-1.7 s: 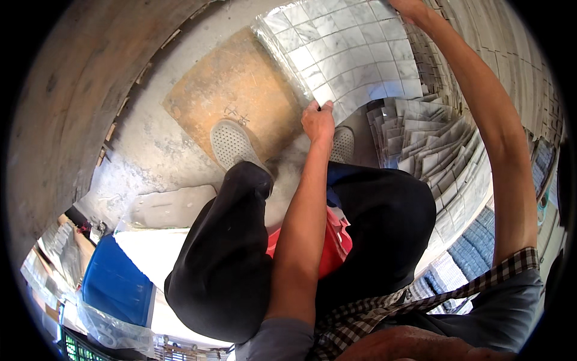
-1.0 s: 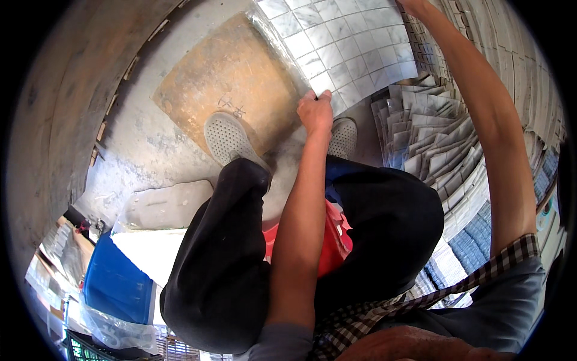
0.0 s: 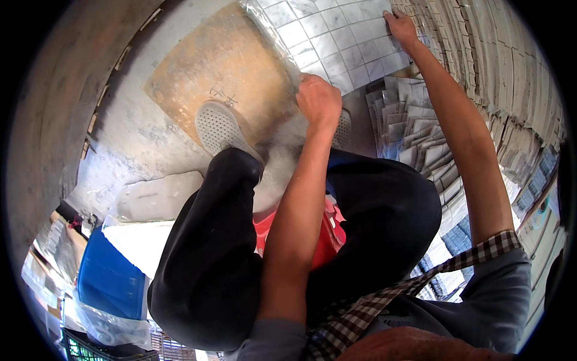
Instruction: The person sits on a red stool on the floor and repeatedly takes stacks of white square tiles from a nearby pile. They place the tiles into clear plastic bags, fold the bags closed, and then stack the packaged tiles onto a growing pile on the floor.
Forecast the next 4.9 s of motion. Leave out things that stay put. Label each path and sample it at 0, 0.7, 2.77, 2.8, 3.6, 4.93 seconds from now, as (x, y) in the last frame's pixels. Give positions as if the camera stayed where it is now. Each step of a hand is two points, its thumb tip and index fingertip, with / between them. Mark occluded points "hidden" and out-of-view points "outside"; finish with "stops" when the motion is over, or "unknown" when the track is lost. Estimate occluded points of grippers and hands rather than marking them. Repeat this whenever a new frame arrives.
clear plastic sheet: hidden hidden (180, 309) (179, 316) outside outside
left hand: (321, 86)/(318, 85) outside (152, 322)/(154, 316) (150, 327)/(151, 319) outside/(183, 355) outside
right hand: (384, 11)/(394, 8) (354, 42)/(343, 30) (269, 183)/(252, 152) (258, 213)/(240, 182) outside outside

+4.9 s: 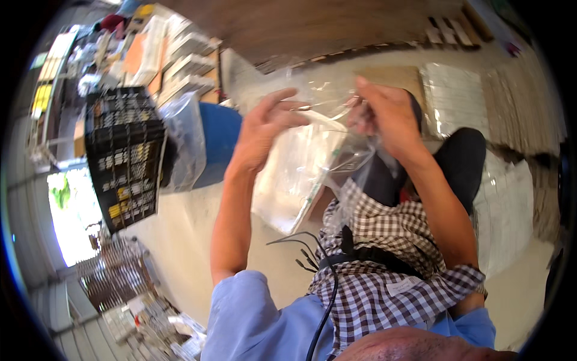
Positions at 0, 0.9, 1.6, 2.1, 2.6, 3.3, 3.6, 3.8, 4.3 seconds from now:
clear plastic sheet: (332, 135) (435, 113) (466, 106) (455, 111) (453, 104) (453, 106) (436, 80) stops
white marble mosaic tile sheet: (503, 212) (503, 212) (503, 212) (503, 212) (503, 212) (503, 212) (503, 212) (503, 212) (488, 221)
left hand: (293, 111)/(293, 94) (419, 46)/(417, 36) (443, 70)/(443, 69) (435, 94)/(433, 90) (428, 76)/(425, 74) (425, 69)/(408, 58) (436, 58)/(416, 45) (449, 56)/(434, 47) (438, 77)/(432, 72)

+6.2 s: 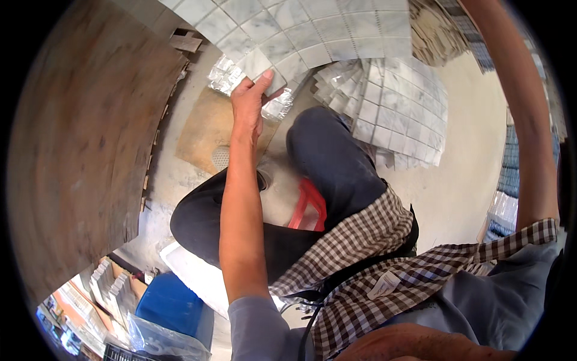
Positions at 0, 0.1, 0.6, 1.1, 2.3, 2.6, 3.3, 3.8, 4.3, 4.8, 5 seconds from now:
white marble mosaic tile sheet: (302, 23) (274, 29) (277, 58) (258, 65) (264, 71) (266, 74) (264, 69) stops
clear plastic sheet: hidden hidden hidden hidden hidden hidden hidden hidden (231, 243) (235, 262) (238, 267)
left hand: (268, 70)/(270, 73) (264, 75)/(267, 80) (289, 101)/(292, 102) (276, 103)/(280, 104) (276, 113)/(268, 124) (273, 113)/(270, 122) (273, 113)/(270, 116) (134, 197)/(127, 187) (247, 246)/(234, 256) (240, 262)/(239, 262) (244, 262)/(243, 266)
right hand: outside outside (271, 11)/(276, 7) (250, 26)/(258, 17) (285, 32)/(289, 30) (287, 43)/(295, 38) (291, 38)/(298, 33) (260, 94)/(251, 92) (257, 77)/(258, 73) (249, 83)/(250, 83) (259, 85)/(258, 87)

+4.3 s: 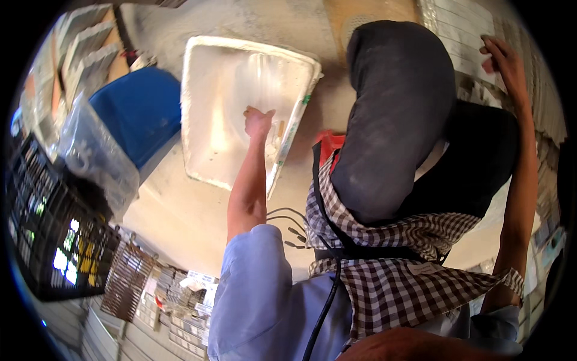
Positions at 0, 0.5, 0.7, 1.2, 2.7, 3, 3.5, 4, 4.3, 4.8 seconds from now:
clear plastic sheet: (260, 95) (240, 115) (238, 122) (239, 83) (216, 223) (206, 209) (222, 218) (248, 230) (252, 202) hidden
left hand: (272, 111)/(248, 108) (246, 119)/(243, 118) (250, 123)/(244, 125) (217, 126)/(212, 138) (119, 212)/(129, 199) (112, 203)/(120, 185) (118, 205)/(116, 166) (140, 223)/(125, 176) (96, 206)/(90, 173) unknown
right hand: (487, 43)/(482, 38) (472, 32)/(467, 30) (474, 42)/(469, 40) (463, 39)/(455, 35) (245, 173)/(169, 167) (277, 181)/(208, 172) (191, 202)/(201, 183) (242, 175)/(235, 145) (298, 108)/(298, 99) unknown

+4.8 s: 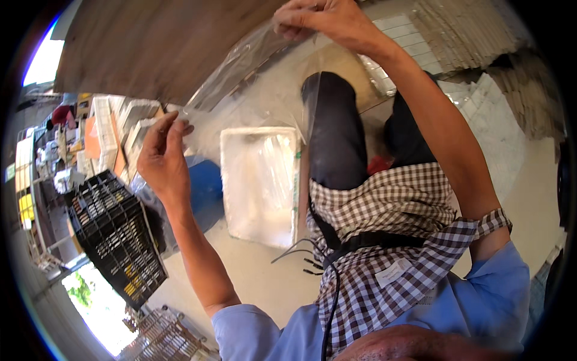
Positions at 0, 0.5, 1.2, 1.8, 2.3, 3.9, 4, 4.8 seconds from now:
clear plastic sheet: (257, 90) (380, 25) (401, 59) (422, 70) (397, 64) (395, 53) stops
white marble mosaic tile sheet: (500, 135) (500, 135) (500, 135) (500, 135) (500, 135) (500, 135) (500, 135) (464, 138)
left hand: (176, 122)/(175, 114) outside (381, 43)/(379, 45) (423, 71)/(425, 80) (377, 54)/(377, 58) (363, 19)/(351, 11) (368, 17)/(357, 11) (416, 49)/(410, 50)
right hand: (287, 12)/(279, 22) outside (431, 51)/(429, 51) (440, 59)/(442, 64) (422, 45)/(425, 49) (415, 42)/(418, 46) (423, 44)/(424, 45) (511, 138)/(509, 141)

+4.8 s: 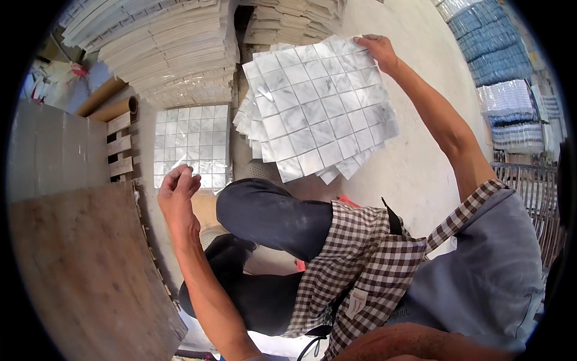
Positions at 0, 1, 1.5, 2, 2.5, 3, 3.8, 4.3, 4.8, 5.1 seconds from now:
white marble mosaic tile sheet: (320, 106) (314, 151) (177, 149) (190, 148) (193, 143) (200, 143) (203, 139) (185, 182) stops
left hand: (186, 168)/(186, 166) (263, 154)/(235, 123) (208, 157)/(209, 154) (223, 159)/(227, 161) (221, 161)/(225, 162) (222, 160)/(226, 168) (221, 174)/(223, 175) (138, 248)/(132, 239) (264, 294)/(260, 303) (272, 276)/(268, 283)

